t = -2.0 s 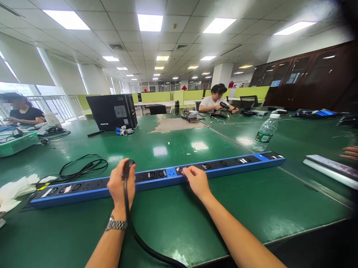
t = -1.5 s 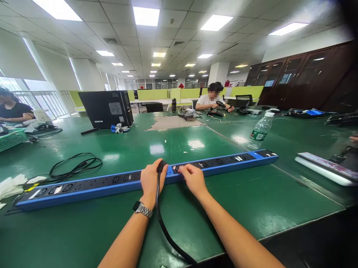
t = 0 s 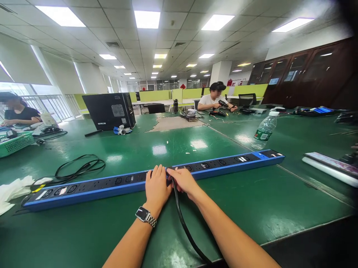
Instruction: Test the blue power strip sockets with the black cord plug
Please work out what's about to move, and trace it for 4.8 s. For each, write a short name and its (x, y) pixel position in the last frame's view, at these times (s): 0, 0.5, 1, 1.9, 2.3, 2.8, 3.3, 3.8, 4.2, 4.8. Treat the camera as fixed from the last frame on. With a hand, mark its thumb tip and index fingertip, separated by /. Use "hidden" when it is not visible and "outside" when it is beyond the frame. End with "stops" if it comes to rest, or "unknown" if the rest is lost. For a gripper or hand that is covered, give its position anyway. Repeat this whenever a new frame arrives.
black power cord with plug: (169, 176) (197, 157) (199, 164) (198, 165) (198, 166) (197, 166) (189, 165) (164, 172) (170, 172) (172, 172)
left hand: (167, 181)/(166, 168) (171, 181)/(166, 168) (171, 181)/(167, 168) (171, 181)/(167, 168) (171, 181)/(166, 168) (171, 181)/(166, 168) (174, 179)/(169, 164) (162, 174)/(164, 164) (168, 173)/(171, 165) (169, 175)/(173, 166)
right hand: (167, 169)/(170, 182) (199, 153)/(198, 163) (200, 159)/(203, 167) (199, 160)/(201, 169) (199, 161)/(201, 172) (198, 162)/(200, 172) (191, 161)/(192, 174) (179, 169)/(185, 182) (179, 169)/(183, 183) (181, 170)/(185, 181)

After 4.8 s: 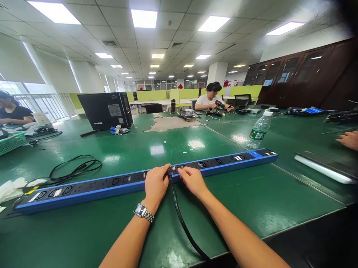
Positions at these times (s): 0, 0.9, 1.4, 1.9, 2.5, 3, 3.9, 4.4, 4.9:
black power cord with plug: (169, 171) (137, 166) (133, 174) (134, 176) (133, 170) (163, 170) (169, 170) stops
left hand: (166, 174)/(170, 165) (140, 166)/(137, 159) (138, 176)/(137, 169) (138, 178)/(138, 171) (137, 173)/(134, 165) (167, 171)/(165, 163) (166, 174)/(168, 164) (165, 174)/(168, 164) (167, 175)/(169, 165)
right hand: (178, 169)/(182, 179) (178, 170)/(182, 180) (178, 170)/(182, 181) (178, 171)/(182, 180) (178, 170)/(182, 181) (178, 171)/(182, 181) (172, 173)/(177, 184) (173, 174)/(177, 184) (173, 171)/(175, 183)

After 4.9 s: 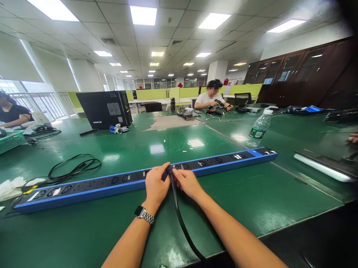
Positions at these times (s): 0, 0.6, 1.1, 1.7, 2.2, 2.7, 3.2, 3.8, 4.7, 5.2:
black power cord with plug: (169, 170) (177, 167) (196, 160) (194, 164) (197, 158) (168, 170) (126, 167) (134, 175) (160, 168) (169, 169)
left hand: (167, 174)/(169, 164) (173, 174)/(175, 164) (171, 174)/(170, 164) (171, 174)/(171, 166) (170, 174)/(170, 166) (166, 173)/(168, 164) (129, 168)/(127, 161) (137, 177)/(137, 170) (163, 169)/(160, 161) (167, 171)/(168, 164)
right hand: (172, 169)/(174, 182) (180, 162)/(177, 172) (198, 158)/(199, 164) (196, 161)/(200, 168) (200, 156)/(203, 165) (175, 170)/(179, 185) (174, 170)/(179, 183) stops

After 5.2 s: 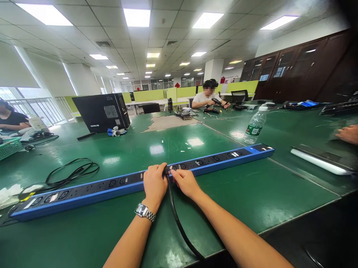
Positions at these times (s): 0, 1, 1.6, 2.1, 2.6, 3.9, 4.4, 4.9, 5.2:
black power cord with plug: (166, 170) (169, 170) (194, 162) (193, 162) (192, 163) (189, 164) (161, 172) (135, 169) (128, 171)
left hand: (165, 173)/(166, 165) (168, 173)/(168, 165) (170, 174)/(170, 167) (170, 175)/(171, 168) (171, 175)/(172, 168) (170, 177)/(165, 163) (162, 172)/(162, 163) (139, 167)/(136, 164) (132, 169)/(132, 168)
right hand: (171, 170)/(175, 183) (174, 164)/(174, 177) (196, 156)/(199, 165) (194, 157)/(197, 166) (190, 158)/(198, 164) (192, 159)/(195, 168) (176, 167)/(181, 180) (180, 167)/(184, 179) (180, 167)/(184, 179)

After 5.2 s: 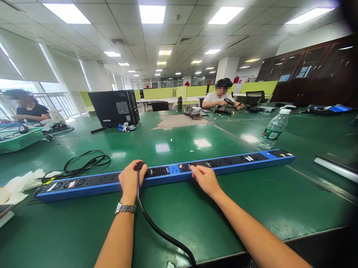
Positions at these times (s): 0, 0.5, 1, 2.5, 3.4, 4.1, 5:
black power cord with plug: (139, 166) (140, 170) (143, 174) (174, 167) (204, 161) (205, 158) (136, 170)
left hand: (143, 165)/(142, 163) (145, 170)/(143, 164) (146, 174)/(145, 167) (174, 168)/(172, 161) (178, 172)/(178, 163) (180, 174)/(177, 162) (138, 171)/(136, 165)
right hand: (191, 166)/(194, 179) (189, 167)/(193, 180) (189, 168)/(193, 180) (186, 169)/(187, 181) (205, 160)/(209, 169) (207, 155)/(211, 169) (191, 166)/(195, 179)

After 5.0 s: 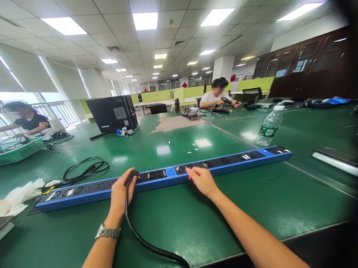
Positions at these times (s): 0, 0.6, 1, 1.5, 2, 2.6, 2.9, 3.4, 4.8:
black power cord with plug: (133, 175) (138, 178) (156, 173) (169, 170) (171, 172) (179, 172) (182, 169) (201, 164) (200, 164)
left hand: (135, 176)/(133, 170) (142, 179)/(142, 172) (159, 174)/(158, 167) (171, 171)/(170, 164) (169, 174)/(172, 166) (176, 176)/(178, 168) (179, 176)/(181, 166) (172, 174)/(173, 166) (172, 174)/(173, 169)
right hand: (187, 169)/(192, 181) (186, 169)/(190, 182) (186, 169)/(189, 181) (185, 170)/(188, 182) (180, 174)/(186, 186) (183, 170)/(181, 184) (186, 166)/(186, 178) (204, 162)/(207, 169) (203, 162)/(210, 170)

